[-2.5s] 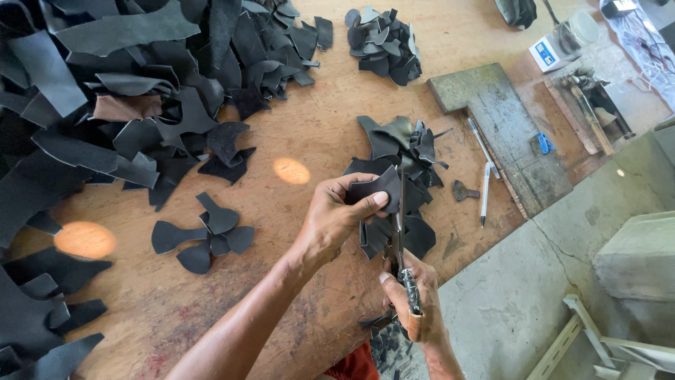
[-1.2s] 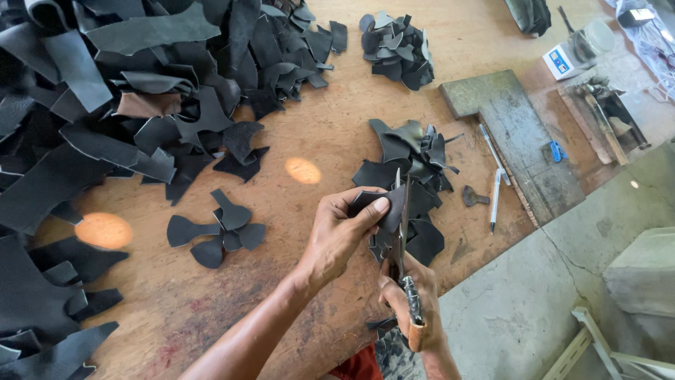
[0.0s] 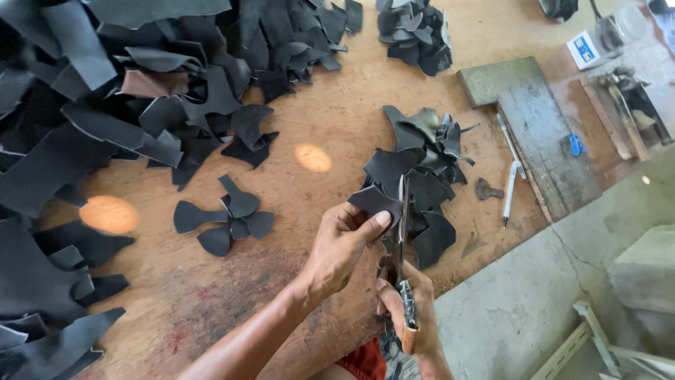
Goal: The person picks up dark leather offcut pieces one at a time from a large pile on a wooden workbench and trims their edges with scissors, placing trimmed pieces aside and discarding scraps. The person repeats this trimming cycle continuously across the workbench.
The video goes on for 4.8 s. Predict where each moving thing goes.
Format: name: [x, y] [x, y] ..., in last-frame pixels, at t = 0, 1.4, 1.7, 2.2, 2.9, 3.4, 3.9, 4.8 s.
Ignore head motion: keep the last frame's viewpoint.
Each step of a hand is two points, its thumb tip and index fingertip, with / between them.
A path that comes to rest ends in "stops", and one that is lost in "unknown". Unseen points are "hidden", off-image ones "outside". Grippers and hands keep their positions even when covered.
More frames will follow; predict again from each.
large scissors with wrapped handles: [402, 266] [402, 251] [404, 251] [406, 251] [406, 245] [410, 250] [412, 251] [412, 264]
dark leather piece: [378, 204] [386, 184] [387, 183] [388, 180] [399, 186] [401, 188] [399, 196] [387, 213]
left hand: [386, 217]/[388, 218] [384, 199]/[387, 203] [382, 192]/[389, 198] [384, 190]/[381, 205] [388, 195]/[397, 192] [392, 195]/[401, 187] [390, 195]/[397, 191] [389, 205]/[386, 203]
right hand: [379, 281]/[379, 285] [378, 267]/[379, 260] [380, 268]/[378, 259] [387, 271]/[387, 272] [385, 260]/[382, 258] [393, 267]/[390, 268] [394, 269]/[395, 275] [400, 282]/[401, 286]

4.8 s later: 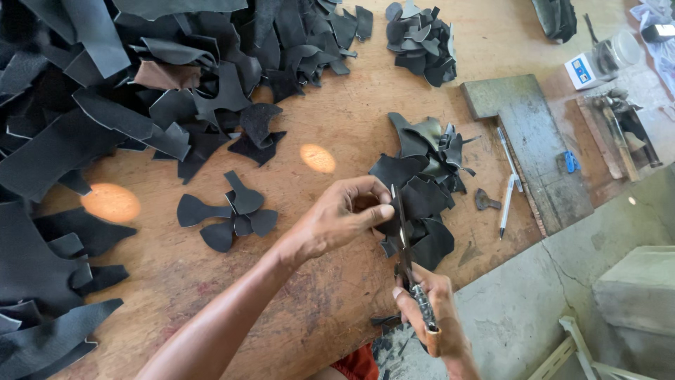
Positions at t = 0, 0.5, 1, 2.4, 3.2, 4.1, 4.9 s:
large scissors with wrapped handles: [409, 271] [411, 267] [408, 270] [386, 298] [389, 293] [371, 305] [433, 286]
dark leather piece: [389, 218] [397, 226] [398, 225] [376, 248] [376, 250] [367, 268] [304, 224]
left hand: [391, 211]/[388, 209] [397, 217]/[391, 217] [392, 216]/[391, 218] [378, 232]/[377, 238] [377, 233]/[374, 244] [362, 250]/[360, 260] [362, 307]/[370, 272]
right hand: [397, 289]/[397, 292] [393, 284]/[384, 255] [392, 286]/[387, 276] [369, 311]/[368, 318] [375, 309]/[374, 316] [362, 326]/[367, 335] [413, 302]/[413, 305]

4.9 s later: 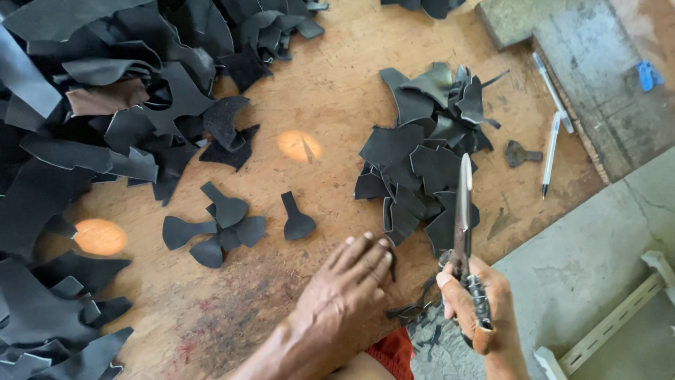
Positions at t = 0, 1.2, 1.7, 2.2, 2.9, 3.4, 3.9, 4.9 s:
large scissors with wrapped handles: [464, 255] [451, 211] [449, 210] [450, 205] [453, 212] [428, 246] [421, 249] [421, 258]
dark leather piece: [402, 220] [402, 220] [407, 216] [383, 187] [390, 174] [381, 179] [379, 185] [382, 197]
left hand: [385, 286]/[389, 249] [389, 213]/[388, 201] [398, 232]/[399, 202] [371, 196]/[367, 168] [381, 182]/[377, 157] [384, 184]/[376, 173] [388, 191]/[378, 180] [391, 201]/[380, 192]
right hand: [442, 275]/[443, 277] [432, 226]/[433, 236] [432, 225]/[432, 232] [433, 221]/[437, 232] [433, 233]/[441, 246] [414, 273]/[415, 270] [402, 273]/[404, 262] [405, 278]/[404, 282]

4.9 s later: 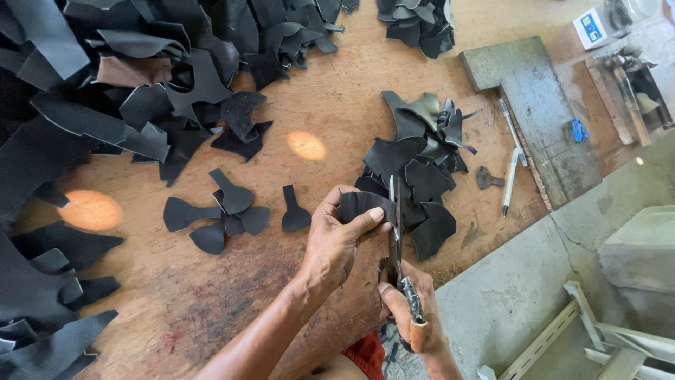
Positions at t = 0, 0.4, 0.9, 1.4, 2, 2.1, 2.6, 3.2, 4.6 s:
large scissors with wrapped handles: [399, 266] [396, 279] [399, 283] [394, 270] [396, 262] [397, 261] [397, 261] [395, 263] [404, 262]
dark leather piece: [367, 208] [365, 227] [360, 194] [365, 183] [369, 186] [369, 185] [371, 186] [372, 187] [382, 193]
left hand: [379, 210]/[369, 202] [381, 232]/[369, 224] [366, 207]/[369, 194] [370, 206]/[368, 188] [372, 201]/[374, 182] [373, 199]/[374, 181] [374, 201]/[375, 183] [372, 194]/[375, 184] [378, 196]/[381, 185]
right hand: [384, 284]/[382, 289] [381, 296]/[378, 299] [383, 303]/[387, 301] [381, 288]/[385, 286] [381, 280]/[384, 282] [381, 278]/[383, 283] [383, 281]/[385, 286] [381, 283]/[379, 288] [387, 281]/[387, 287]

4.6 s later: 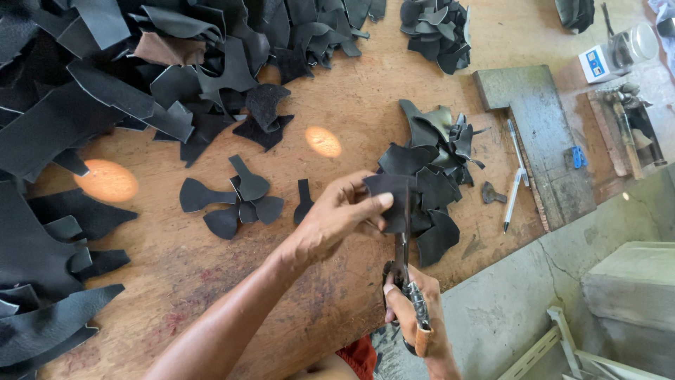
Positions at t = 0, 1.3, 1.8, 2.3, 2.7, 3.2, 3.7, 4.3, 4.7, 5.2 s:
large scissors with wrapped handles: [406, 269] [412, 266] [410, 266] [405, 261] [403, 262] [410, 255] [410, 259] [410, 263] [412, 260] [408, 274]
dark leather piece: [392, 198] [398, 211] [398, 211] [395, 210] [398, 213] [403, 213] [397, 215] [393, 218] [395, 224] [387, 235]
left hand: [389, 201]/[391, 191] [398, 201]/[402, 203] [395, 201]/[402, 205] [387, 206]/[400, 200] [393, 194]/[399, 195] [399, 193]/[408, 193] [395, 194]/[405, 192] [395, 197]/[403, 196] [399, 206]/[405, 202] [394, 215]/[400, 218]
right hand: [388, 286]/[387, 292] [394, 284]/[393, 281] [391, 282]/[389, 281] [384, 274]/[383, 282] [383, 273]/[380, 279] [386, 263]/[385, 266] [391, 272]/[389, 277] [391, 276]/[390, 281] [392, 274]/[393, 276] [392, 285]/[392, 292]

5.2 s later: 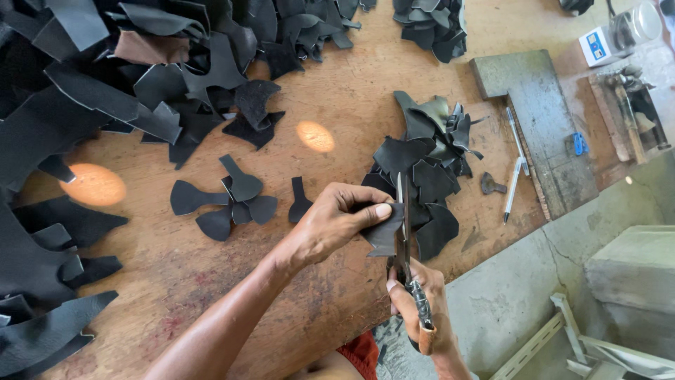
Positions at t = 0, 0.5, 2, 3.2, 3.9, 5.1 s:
large scissors with wrapped handles: [407, 268] [405, 265] [405, 251] [410, 256] [409, 259] [405, 249]
dark leather piece: [384, 230] [373, 216] [386, 184] [390, 184] [387, 188] [395, 191]
left hand: [390, 210]/[397, 212] [381, 226]/[379, 212] [390, 192]/[395, 193] [395, 195]/[398, 198] [390, 199]/[398, 196] [396, 187]/[401, 190]
right hand: [391, 280]/[391, 286] [389, 281]/[391, 291] [383, 267]/[381, 247] [392, 271]/[392, 275] [393, 274]/[391, 280] [386, 259]/[382, 262]

